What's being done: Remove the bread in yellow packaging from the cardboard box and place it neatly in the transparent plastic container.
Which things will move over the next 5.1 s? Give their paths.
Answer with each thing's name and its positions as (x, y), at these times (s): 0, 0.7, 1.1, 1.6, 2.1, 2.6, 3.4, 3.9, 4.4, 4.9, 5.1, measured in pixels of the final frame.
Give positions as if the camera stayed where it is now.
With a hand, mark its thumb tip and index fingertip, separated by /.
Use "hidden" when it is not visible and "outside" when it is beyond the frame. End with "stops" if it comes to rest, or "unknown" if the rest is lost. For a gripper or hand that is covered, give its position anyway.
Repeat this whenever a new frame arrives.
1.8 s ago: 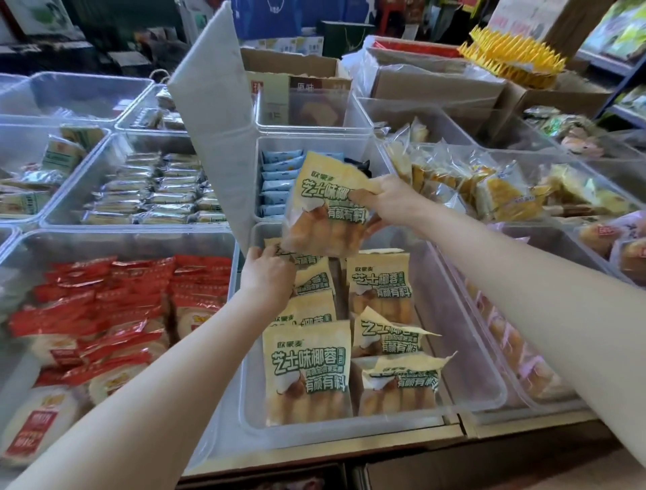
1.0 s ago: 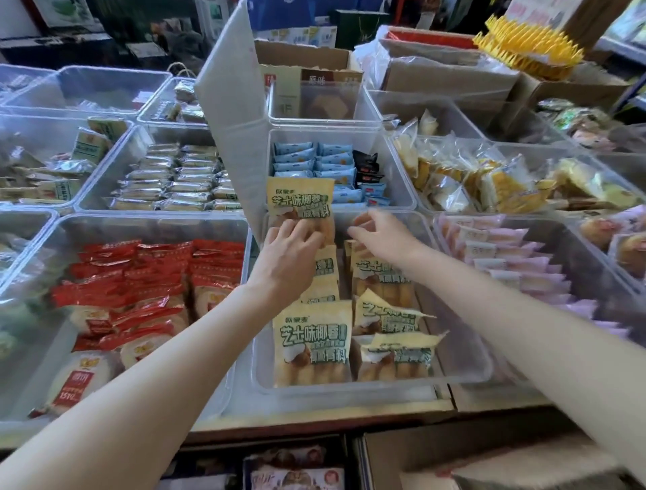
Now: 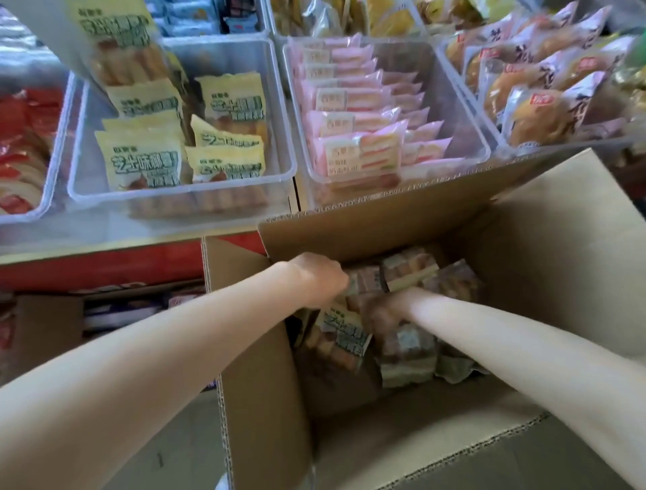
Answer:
yellow bread packet: (340, 333) (467, 295) (308, 37) (123, 36) (123, 80) (120, 76) (109, 65) stops
yellow bread packet: (407, 356) (407, 356) (407, 356) (407, 356) (407, 356) (407, 356) (407, 356) (407, 356) (384, 341) (422, 80) outside
left hand: (328, 285)/(326, 284) (423, 240)/(417, 232) outside outside/(11, 51) (36, 93)/(61, 82) (83, 84)/(102, 71) (383, 222)/(382, 228) (366, 308)/(368, 307) (392, 300)/(377, 289) (338, 38)/(320, 48) outside
right hand: (373, 326)/(359, 318) (451, 208)/(438, 224) outside outside/(141, 18) (117, 44)/(127, 54) (169, 41)/(178, 47) (393, 227)/(382, 228) (400, 332)/(390, 319) (389, 300)/(373, 289) outside outside

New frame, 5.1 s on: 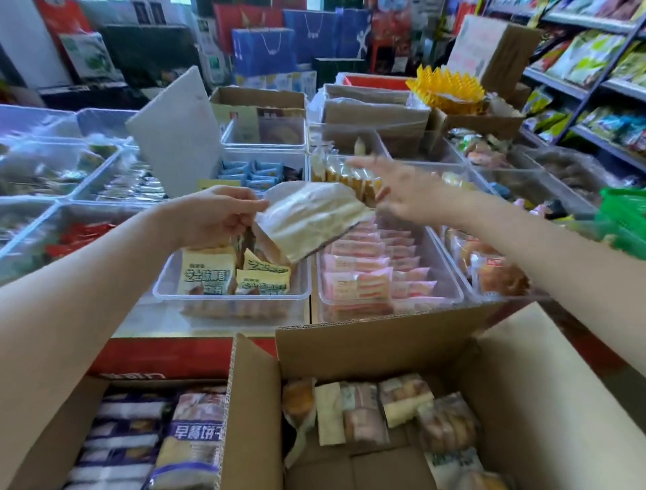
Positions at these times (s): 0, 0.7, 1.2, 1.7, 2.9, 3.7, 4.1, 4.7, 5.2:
yellow bread packet: (308, 220) (205, 231) (193, 227) (202, 245) stops
yellow bread packet: (406, 398) (406, 398) hidden hidden (404, 395) (410, 404) (394, 325) (218, 219) (204, 268)
left hand: (268, 208)/(259, 213) (156, 235)/(167, 229) (180, 248)/(177, 237) (184, 257)/(184, 232) (376, 395)/(388, 386) (406, 422)/(393, 371) (387, 305)/(387, 304) (178, 197)/(188, 170) (168, 275)/(176, 236)
right hand: (375, 212)/(343, 165) (213, 218)/(235, 235) (201, 210)/(224, 220) (199, 272)/(231, 252) (422, 399)/(425, 397) (413, 370)/(408, 368) (411, 273)/(407, 276) (226, 206)/(225, 203) (197, 250)/(208, 239)

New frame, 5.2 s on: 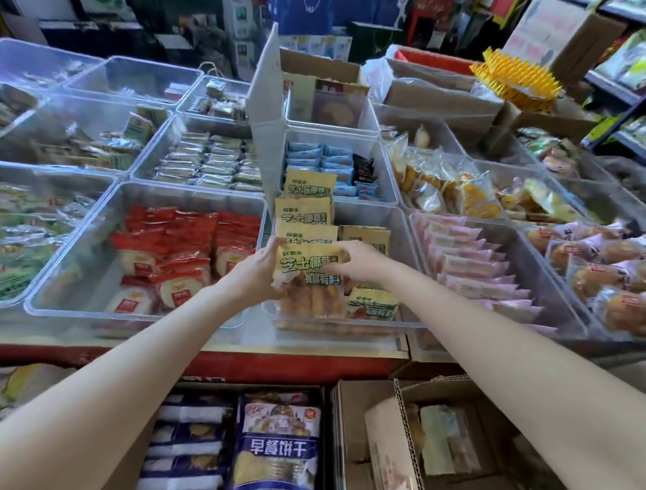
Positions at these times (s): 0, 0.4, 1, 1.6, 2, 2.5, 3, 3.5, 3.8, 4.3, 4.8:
yellow bread packet: (552, 469) (552, 469) (552, 469) (552, 469) (554, 477) (582, 465) (570, 433) (475, 190) (475, 162) (387, 199) (363, 217)
left hand: (282, 292)/(289, 244) (276, 299)/(279, 242) (436, 304)/(446, 281) (556, 448)/(570, 430) (521, 443)/(522, 421) (572, 471)/(553, 434) (583, 352)/(570, 357) (406, 180)/(408, 188) (422, 174)/(428, 177) (330, 223)/(340, 221) (328, 235)/(337, 226)
right hand: (321, 265)/(322, 248) (315, 309)/(317, 268) (452, 284)/(447, 294) (588, 453)/(577, 453) (546, 453)/(529, 445) (585, 451)/(584, 456) (600, 349)/(597, 350) (537, 254)/(505, 266) (482, 203)/(479, 205) (410, 190)/(403, 192) (381, 211)/(374, 214)

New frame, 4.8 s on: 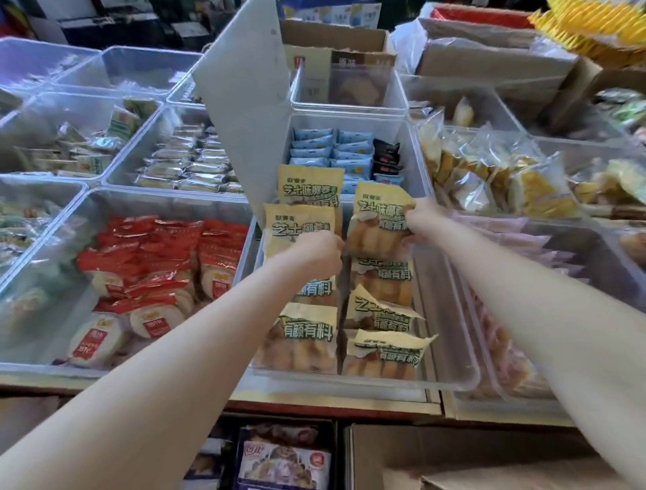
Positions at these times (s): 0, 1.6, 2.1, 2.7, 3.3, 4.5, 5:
yellow bread packet: (382, 222) (366, 202) stops
yellow bread packet: outside outside outside outside (436, 229) (373, 250) (370, 235)
left hand: (328, 254)/(343, 239) outside outside outside (336, 240)/(354, 236) (350, 272)/(370, 246) (606, 460)/(628, 450)
right hand: (405, 214)/(396, 217) outside outside outside (466, 218)/(460, 221) (374, 222)/(379, 236) (632, 409)/(609, 420)

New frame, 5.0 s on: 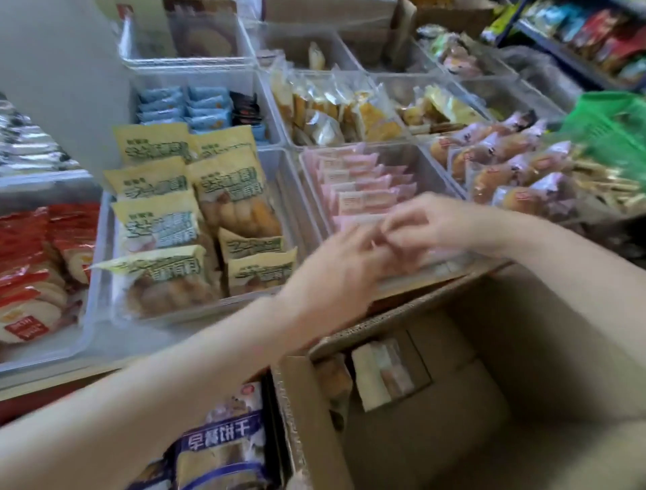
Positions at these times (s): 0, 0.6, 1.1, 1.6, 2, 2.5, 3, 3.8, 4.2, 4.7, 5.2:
yellow bread packet: (383, 373) (381, 371) (405, 382) (440, 258) (264, 166) (242, 218) (239, 210) stops
yellow bread packet: (334, 382) (334, 382) (334, 382) (334, 382) (334, 382) (334, 382) (334, 382) (344, 417) (420, 440) (137, 192) (174, 195)
left hand: (371, 276)/(392, 269) (368, 379)/(369, 370) (390, 384)/(379, 361) (423, 236)/(429, 245) (245, 157)/(236, 169) (201, 204)/(192, 204) (295, 242)/(308, 232) (353, 389)/(359, 380) (395, 413)/(409, 397) outside (77, 178)/(46, 194)
right hand: (385, 242)/(376, 254) (375, 383)/(368, 373) (414, 368)/(408, 374) (468, 207)/(462, 224) (279, 121)/(274, 113) (229, 181)/(227, 168) (316, 211)/(299, 216) (362, 432)/(348, 424) (420, 412)/(416, 408) (251, 117)/(213, 52) (201, 151)/(210, 156)

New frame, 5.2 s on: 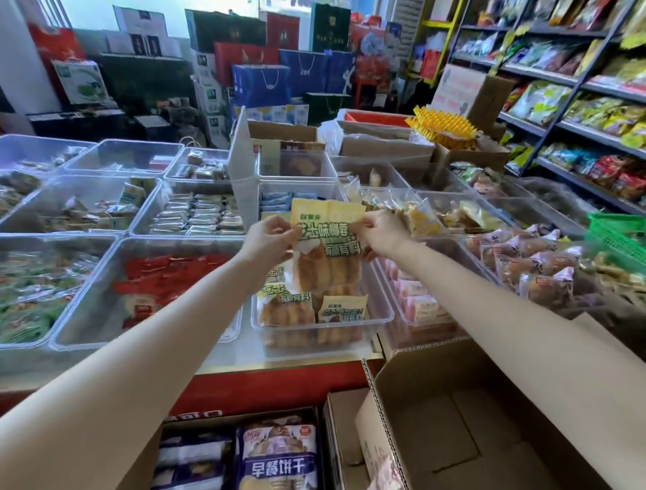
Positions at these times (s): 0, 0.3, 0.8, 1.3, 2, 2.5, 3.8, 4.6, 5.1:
yellow bread packet: (281, 225) (281, 225) (281, 225) (281, 225) (281, 225) (275, 238) stops
yellow bread packet: (326, 245) (353, 277) (339, 292) (337, 296) stops
left hand: (301, 231)/(295, 235) (318, 281)/(322, 273) (323, 301)/(320, 284) (322, 292)/(324, 283) (263, 239)/(275, 224) (265, 253)/(269, 254) (271, 246)/(272, 246) (313, 240)/(316, 240) (310, 253)/(316, 254)
right hand: (349, 225)/(348, 228) (372, 253)/(368, 256) (340, 304)/(351, 277) (337, 312)/(350, 282) (301, 226)/(288, 203) (277, 248)/(281, 233) (291, 213)/(293, 215) (330, 223)/(324, 230) (322, 229)/(318, 231)

